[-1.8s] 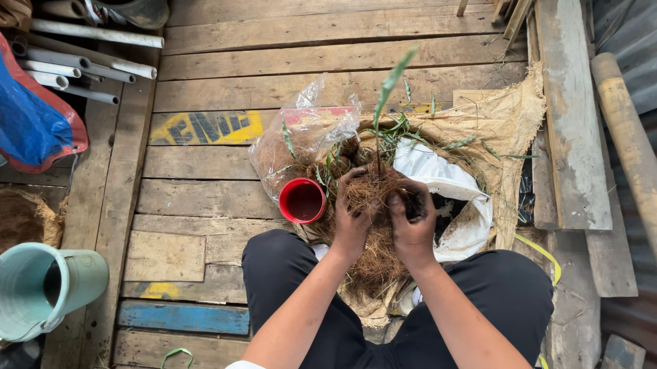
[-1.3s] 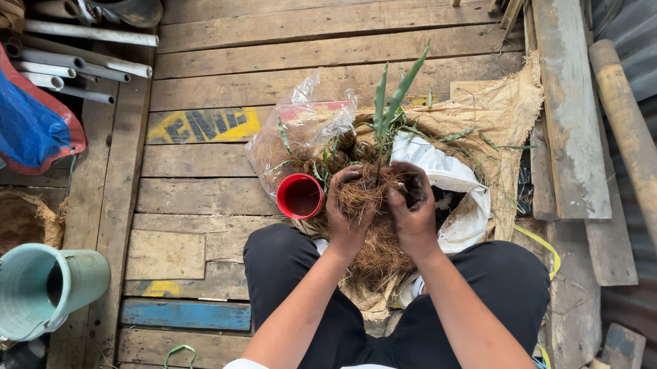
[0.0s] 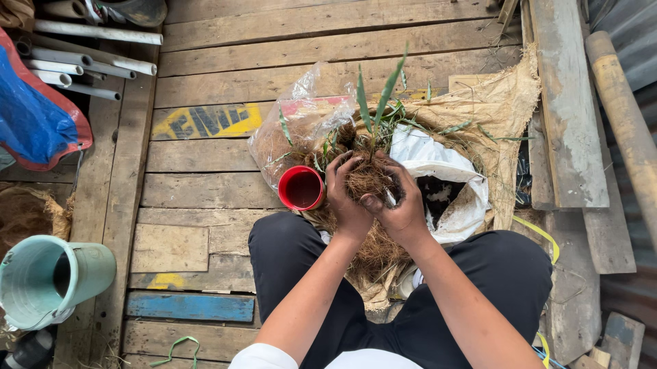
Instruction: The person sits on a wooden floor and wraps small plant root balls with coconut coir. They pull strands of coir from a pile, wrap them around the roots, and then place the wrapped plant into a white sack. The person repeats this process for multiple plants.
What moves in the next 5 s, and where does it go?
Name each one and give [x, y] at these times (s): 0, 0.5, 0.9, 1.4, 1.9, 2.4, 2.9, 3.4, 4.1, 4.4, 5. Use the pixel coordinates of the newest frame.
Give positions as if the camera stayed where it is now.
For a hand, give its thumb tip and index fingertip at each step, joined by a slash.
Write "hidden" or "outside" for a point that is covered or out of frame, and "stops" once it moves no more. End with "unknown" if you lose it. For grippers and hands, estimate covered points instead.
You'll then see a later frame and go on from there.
leafy plant with coir-wrapped root ball: [370, 177] [388, 178] [390, 177] [381, 178] [373, 178] [376, 179] [378, 177] [367, 185] [362, 193] [360, 194] [345, 196]
left hand: [373, 176]/[356, 157] [400, 197]/[376, 158] [391, 191]/[377, 156] [383, 181]/[373, 164] [387, 184]/[370, 168] [385, 190]/[363, 157] [352, 186]/[329, 151] [353, 186]/[346, 176] [350, 199]/[346, 193] [372, 208]/[347, 190] [345, 195]/[338, 184]
right hand: [360, 200]/[376, 161] [390, 175]/[394, 165] [397, 171]/[400, 169] [394, 174]/[396, 172] [390, 176]/[400, 168] [404, 184]/[380, 162] [403, 177]/[394, 160] [374, 185]/[383, 173] [362, 200]/[379, 191] [360, 207]/[379, 194] [377, 228]/[371, 205]

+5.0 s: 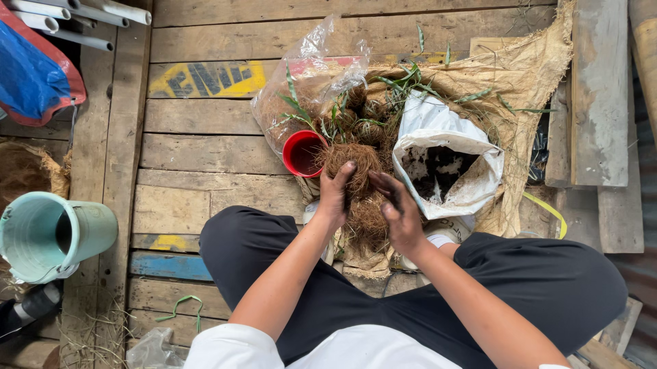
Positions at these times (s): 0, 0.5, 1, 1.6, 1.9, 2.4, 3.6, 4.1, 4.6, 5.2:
leafy plant with coir-wrapped root ball: [352, 167] [352, 171] [359, 176] [356, 173] [338, 164] [340, 157] [371, 152] [386, 154] [398, 155] [420, 144]
white sack of soil: [447, 160] [447, 160] [447, 160] [447, 160] [447, 160] [447, 160] [440, 143] [426, 145] [443, 158] [443, 158]
left hand: [352, 166]/[344, 153] [339, 164]/[346, 157] [347, 175]/[362, 171] [343, 169]/[344, 153] [347, 163]/[332, 150] [352, 157]/[333, 145] [385, 160]/[368, 144] [399, 160]/[375, 140] [409, 159]/[389, 142] [432, 151]/[410, 133]
right hand: [386, 203]/[379, 178] [378, 196]/[377, 204] [373, 224]/[371, 205] [377, 213]/[375, 196] [383, 202]/[379, 192] [375, 206]/[380, 192] [498, 155]/[504, 158] [466, 166]/[455, 175] [487, 163]/[484, 167] [602, 73]/[609, 71]

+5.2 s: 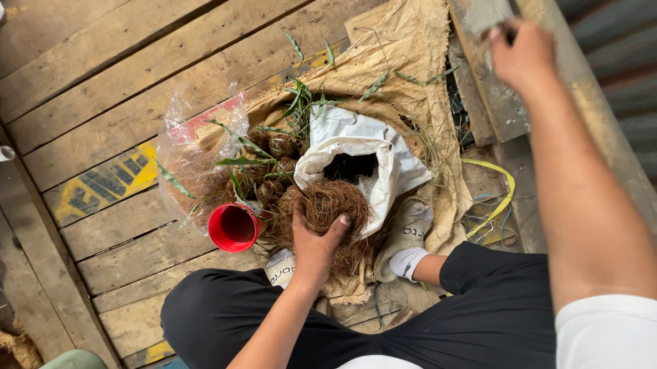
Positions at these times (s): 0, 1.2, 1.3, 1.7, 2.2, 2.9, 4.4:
leafy plant with coir-wrapped root ball: [331, 208] [323, 302] [323, 304] [258, 269] [242, 251] [233, 282] [215, 306]
thin twine strand: hidden outside outside [441, 176] [569, 101] hidden [340, 232]
left hand: [344, 217]/[318, 194] [312, 348]/[308, 245] [305, 343]/[321, 250] [247, 288]/[228, 233] [228, 262]/[217, 230] [209, 295]/[228, 261] [179, 331]/[199, 288]
right hand: [494, 28]/[500, 19] [335, 234]/[336, 206] [317, 261]/[318, 234] [471, 189]/[486, 149] outside unknown

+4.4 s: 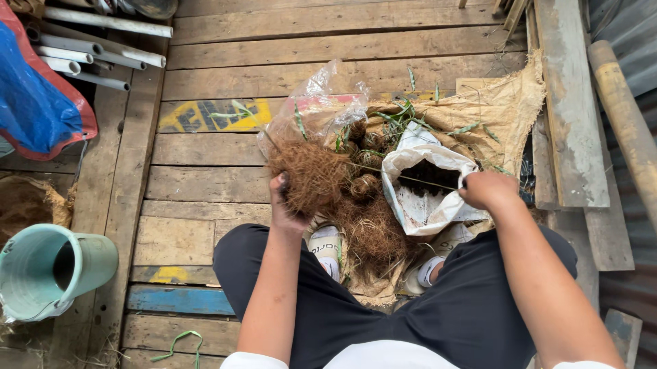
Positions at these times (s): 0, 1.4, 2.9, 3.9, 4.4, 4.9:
leafy plant with coir-wrapped root ball: [310, 177] [355, 174] [365, 179] [371, 193] [382, 209] [382, 206]
thin twine strand: [413, 179] [420, 169] [376, 204] [368, 206] [382, 216] [387, 217]
left hand: [282, 176]/[303, 162] [358, 186]/[335, 157] [368, 185]/[346, 158] [358, 188]/[361, 169] [384, 209]/[364, 179] [388, 216]/[377, 173]
right hand: [461, 192]/[467, 186] [461, 184]/[455, 183] [380, 215]/[389, 212] [397, 196]/[390, 175] [398, 178]/[402, 166] [395, 172]/[396, 175]

